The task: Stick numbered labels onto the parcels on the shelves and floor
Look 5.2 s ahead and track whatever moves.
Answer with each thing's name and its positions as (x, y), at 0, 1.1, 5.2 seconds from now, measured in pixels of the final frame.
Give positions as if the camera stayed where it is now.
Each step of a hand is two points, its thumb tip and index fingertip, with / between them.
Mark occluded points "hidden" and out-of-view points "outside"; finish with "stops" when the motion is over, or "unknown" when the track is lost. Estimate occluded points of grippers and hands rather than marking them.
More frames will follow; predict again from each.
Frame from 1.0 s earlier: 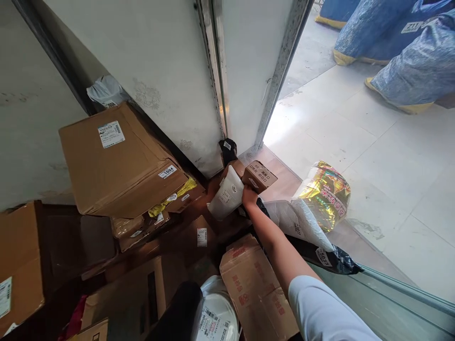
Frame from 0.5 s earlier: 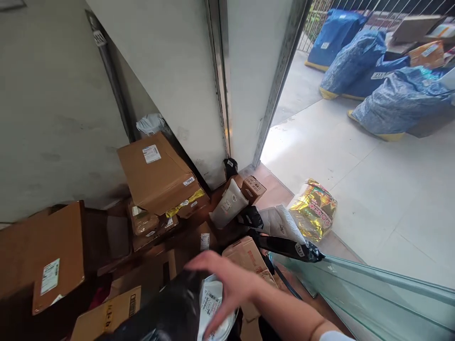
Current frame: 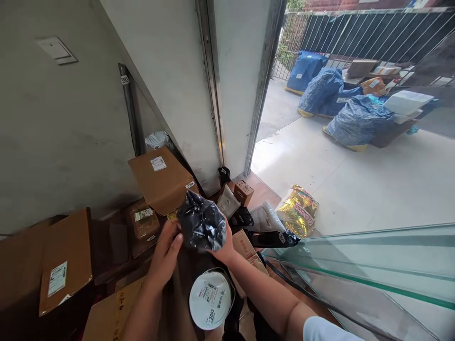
crumpled glossy black plastic parcel: (202, 224) (215, 233) (227, 204)
small white padded mailer: (227, 202) (221, 203) (216, 186)
left hand: (181, 232)/(183, 224) (210, 230)/(210, 229) (209, 254)/(206, 251)
right hand: (198, 246)/(211, 212) (231, 202)/(234, 199) (243, 219)/(247, 209)

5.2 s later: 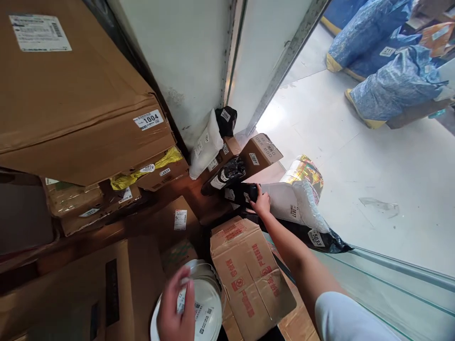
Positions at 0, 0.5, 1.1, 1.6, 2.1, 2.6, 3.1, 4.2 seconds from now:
crumpled glossy black plastic parcel: (227, 174) (239, 169) (233, 175) (241, 167) (246, 173) (247, 177) (241, 177) (248, 181)
small black wrapped parcel: (243, 194) (255, 189) (259, 187) (254, 188) (259, 192) (262, 192) (270, 196) (270, 196)
left hand: (191, 297)/(185, 284) (240, 176)/(235, 166) (238, 178)/(235, 173) (246, 177)/(240, 170) (245, 182)/(248, 175) (248, 169)/(245, 163) (238, 172)/(236, 170) unknown
right hand: (253, 201)/(261, 186) (261, 198)/(265, 182) (263, 198)/(260, 183) (255, 196)/(259, 181) (261, 202)/(266, 186) (263, 199)/(272, 184) (253, 184)/(260, 173) (266, 189)/(270, 184)

